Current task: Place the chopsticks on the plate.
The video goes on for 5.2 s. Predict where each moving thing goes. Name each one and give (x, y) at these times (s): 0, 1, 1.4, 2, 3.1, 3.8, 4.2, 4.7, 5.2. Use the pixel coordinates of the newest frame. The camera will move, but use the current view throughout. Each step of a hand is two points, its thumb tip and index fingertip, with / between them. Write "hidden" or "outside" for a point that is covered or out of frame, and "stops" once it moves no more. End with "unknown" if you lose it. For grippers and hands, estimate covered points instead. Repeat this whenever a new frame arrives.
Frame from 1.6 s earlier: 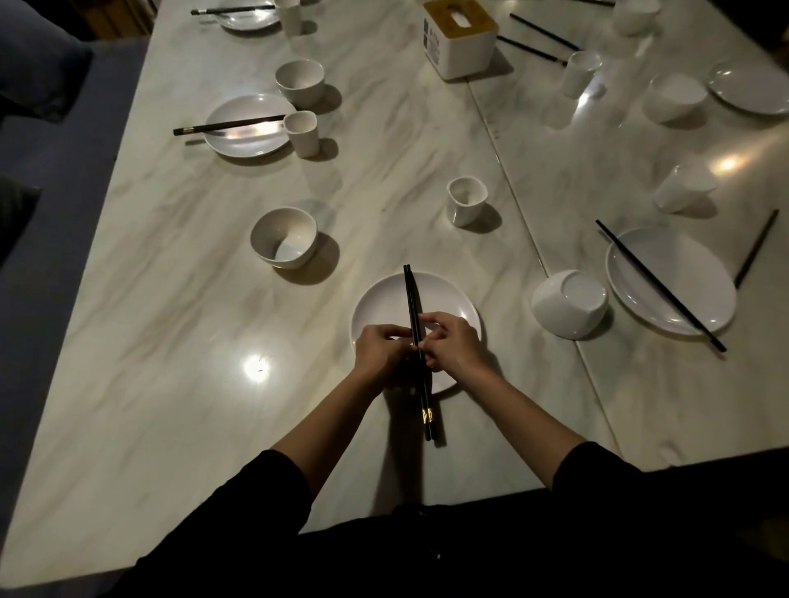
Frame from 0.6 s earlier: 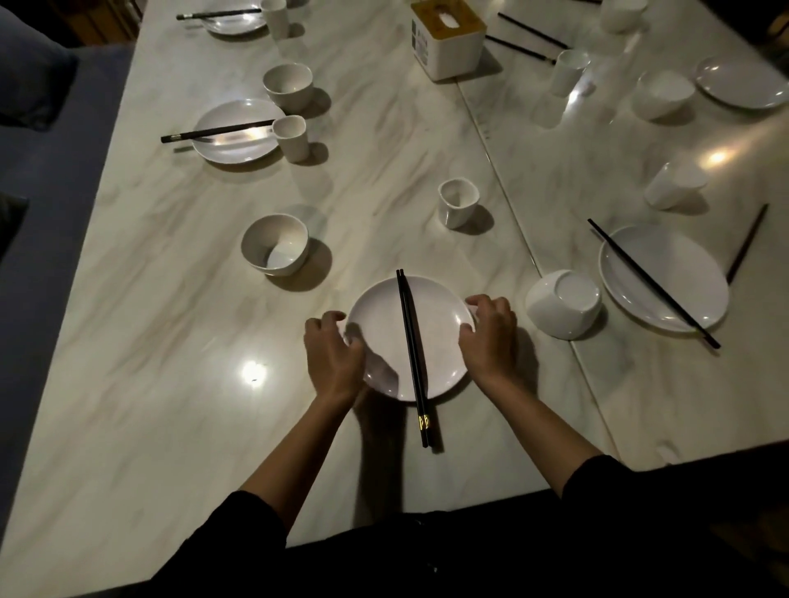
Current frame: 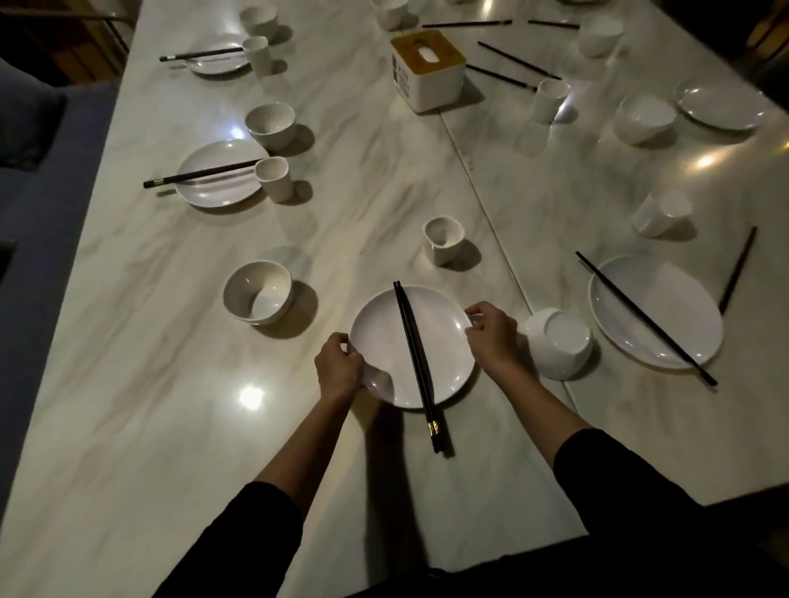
white plate: (412, 346) (442, 320) (430, 320) (422, 324) stops
small white cup: (443, 239) (463, 235) (448, 243) stops
white bowl: (258, 292) (258, 292) (258, 292) (258, 292) (340, 258) (352, 259) stops
left hand: (350, 351)/(353, 341) (385, 326)/(379, 311) (373, 332)/(368, 311) (363, 336)/(358, 314) (329, 277)/(329, 265) (360, 296)/(354, 292) (363, 311)/(360, 301) (355, 273)/(344, 286) (342, 287)/(344, 289)
right hand: (474, 328)/(467, 313) (459, 252)/(440, 220) (440, 263)/(423, 221) (448, 272)/(431, 224) (442, 269)/(441, 218) (442, 271)/(437, 216) (440, 272)/(436, 218) (441, 271)/(436, 217) (441, 265)/(437, 218)

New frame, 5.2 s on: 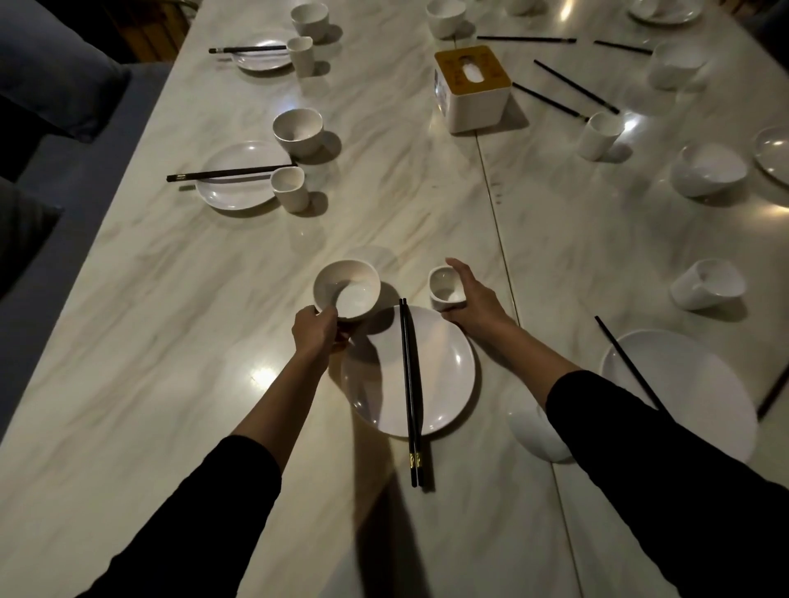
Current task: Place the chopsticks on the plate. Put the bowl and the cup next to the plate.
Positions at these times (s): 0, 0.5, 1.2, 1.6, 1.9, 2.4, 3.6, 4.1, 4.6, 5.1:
white bowl: (541, 424) (541, 424) (541, 424) (541, 424) (541, 424) (561, 429) (573, 316) (565, 286) stops
black chopstick: (773, 393) (773, 393) (773, 393) (773, 393) (773, 393) (773, 393) (773, 393) (773, 393) (785, 367) (777, 377)
left hand: (331, 318)/(335, 318) (350, 354)/(343, 339) (405, 394)/(402, 370) (404, 394)/(404, 370) (401, 392)/(397, 369) (509, 429)/(506, 390) (548, 317)/(536, 323) (544, 286)/(529, 279) (661, 376)/(645, 370) (678, 413)/(667, 405)
right hand: (437, 312)/(443, 258) (469, 322)/(476, 265) (417, 397)/(414, 377) (418, 399)/(414, 371) (421, 396)/(417, 371) (541, 404)/(569, 372) (605, 292)/(584, 305) (601, 299)/(583, 296) (780, 367)/(781, 360) outside

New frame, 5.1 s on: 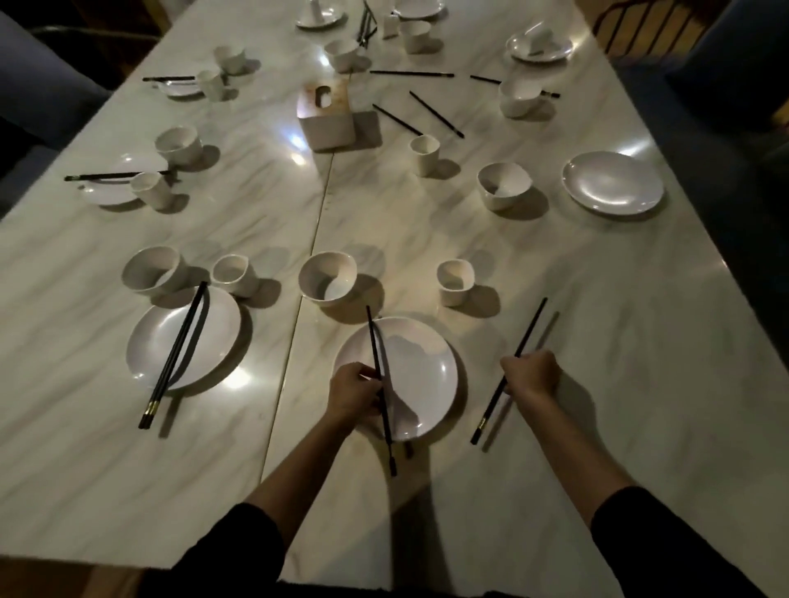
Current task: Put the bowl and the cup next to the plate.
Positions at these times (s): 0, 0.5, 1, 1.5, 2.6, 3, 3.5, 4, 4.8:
white plate: (396, 377) (396, 377) (396, 377) (396, 377) (395, 378) (395, 349) stops
black chopstick: (381, 388) (383, 392) (389, 393) (390, 393) (391, 396) (391, 365) stops
black chopstick: (510, 370) (397, 400) (394, 395) (395, 395) (395, 396) (395, 365) stops
small white cup: (455, 282) (455, 282) (455, 282) (455, 282) (455, 282) (455, 282) (457, 281) (439, 277) (435, 276)
left hand: (378, 387)/(378, 381) (377, 386)/(381, 380) (382, 389)/(385, 383) (383, 390)/(387, 381) (332, 369)/(334, 362) (334, 341)/(336, 339) (312, 298)/(308, 300) (327, 303)/(326, 299) (338, 331)/(344, 315)
right hand: (504, 363)/(507, 369) (401, 393)/(395, 391) (397, 391)/(394, 384) (396, 388)/(395, 382) (457, 368)/(455, 360) (455, 337)/(452, 330) (438, 302)/(474, 266) (426, 297)/(451, 257) (423, 295)/(447, 258)

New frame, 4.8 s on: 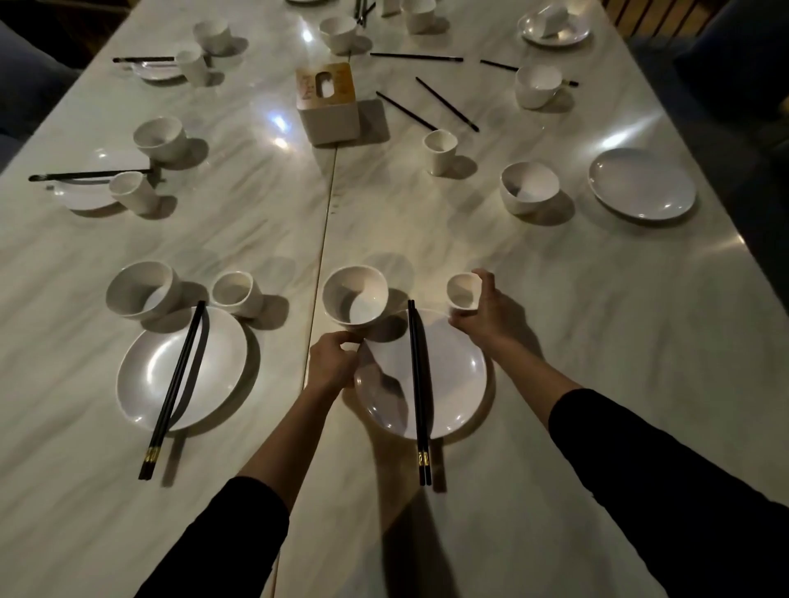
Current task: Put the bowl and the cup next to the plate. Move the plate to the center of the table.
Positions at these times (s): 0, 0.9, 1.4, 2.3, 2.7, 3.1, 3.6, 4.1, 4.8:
white plate: (641, 184) (641, 184) (641, 184) (641, 184) (641, 184) (641, 184) (641, 184) (641, 184) (624, 191)
left hand: (359, 359)/(364, 339) (341, 322)/(332, 310) (344, 327)/(321, 319) (687, 421)/(669, 386) (709, 394)/(680, 359) (778, 352)/(736, 323) outside/(762, 301) (712, 282)/(668, 265) (656, 211)/(621, 214)
right hand: (453, 318)/(478, 275) (451, 315)/(478, 269) (483, 364)/(508, 333) (762, 422)/(766, 388) outside outside outside (746, 251)/(729, 223) (674, 166)/(659, 147)

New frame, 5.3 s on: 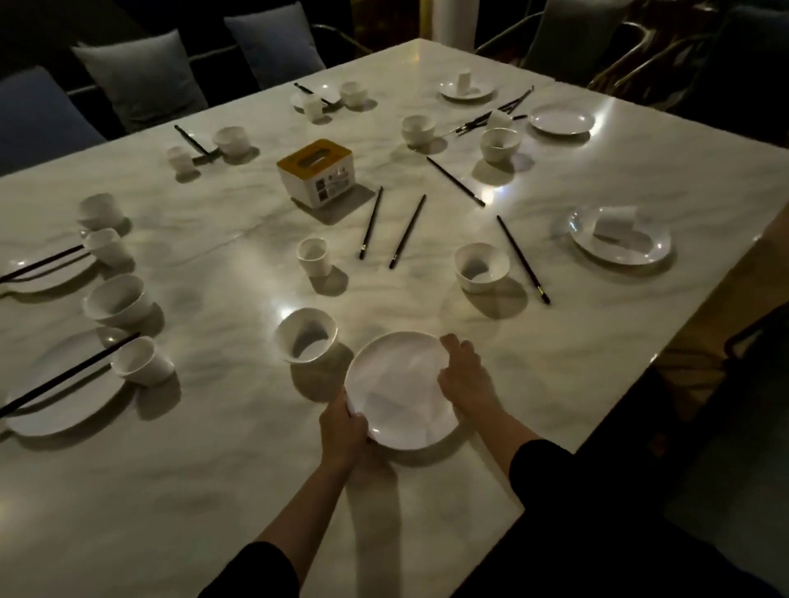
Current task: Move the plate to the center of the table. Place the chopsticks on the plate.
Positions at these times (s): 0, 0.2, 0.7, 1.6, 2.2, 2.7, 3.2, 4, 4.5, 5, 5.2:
white plate: (403, 390) (407, 361) stops
black chopstick: (371, 222) (371, 222) (371, 222) (368, 230) (383, 338) (414, 367) (415, 361) (420, 362) stops
black chopstick: (408, 231) (408, 231) (408, 231) (399, 238) (404, 322) (418, 363) (419, 360) (423, 361) stops
left hand: (360, 416)/(358, 399) (369, 386)/(366, 366) (380, 321)/(379, 306) (369, 231)/(363, 230) (382, 331)/(386, 329) (410, 367)/(406, 358) stops
right hand: (449, 372)/(444, 343) (449, 333)/(439, 311) (419, 269)/(412, 258) (389, 232)/(398, 230) (404, 321)/(400, 320) (413, 363)/(409, 358) (416, 357)/(408, 351) (420, 360)/(411, 352) stops

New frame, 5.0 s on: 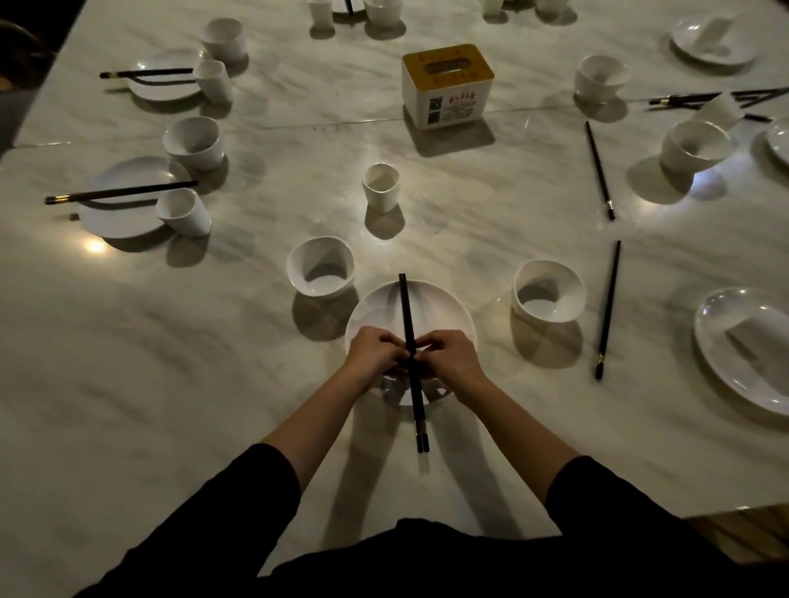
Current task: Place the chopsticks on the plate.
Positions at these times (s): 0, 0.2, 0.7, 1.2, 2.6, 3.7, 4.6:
white plate: (411, 343) (411, 343) (411, 343) (411, 343) (412, 344) (385, 336) (384, 336)
white bowl: (320, 268) (320, 268) (320, 268) (323, 261) (308, 257) (308, 257) (302, 252)
small white cup: (381, 187) (381, 187) (381, 187) (379, 184) (440, 259) (416, 255) (418, 253)
black chopstick: (411, 363) (411, 362) (395, 353) stops
black chopstick: (415, 363) (414, 362) (400, 353) stops
left hand: (404, 357)/(407, 351) (402, 354)/(404, 349) (310, 287)/(283, 274) (301, 280)/(292, 264) (342, 336)/(349, 336) (318, 323)/(321, 312) (297, 292)/(301, 274)
right hand: (415, 356)/(415, 344) (416, 353)/(418, 342) (396, 236)/(422, 211) (372, 202)/(381, 166) (436, 279)/(429, 235) (412, 274)/(405, 230) (414, 276)/(410, 224)

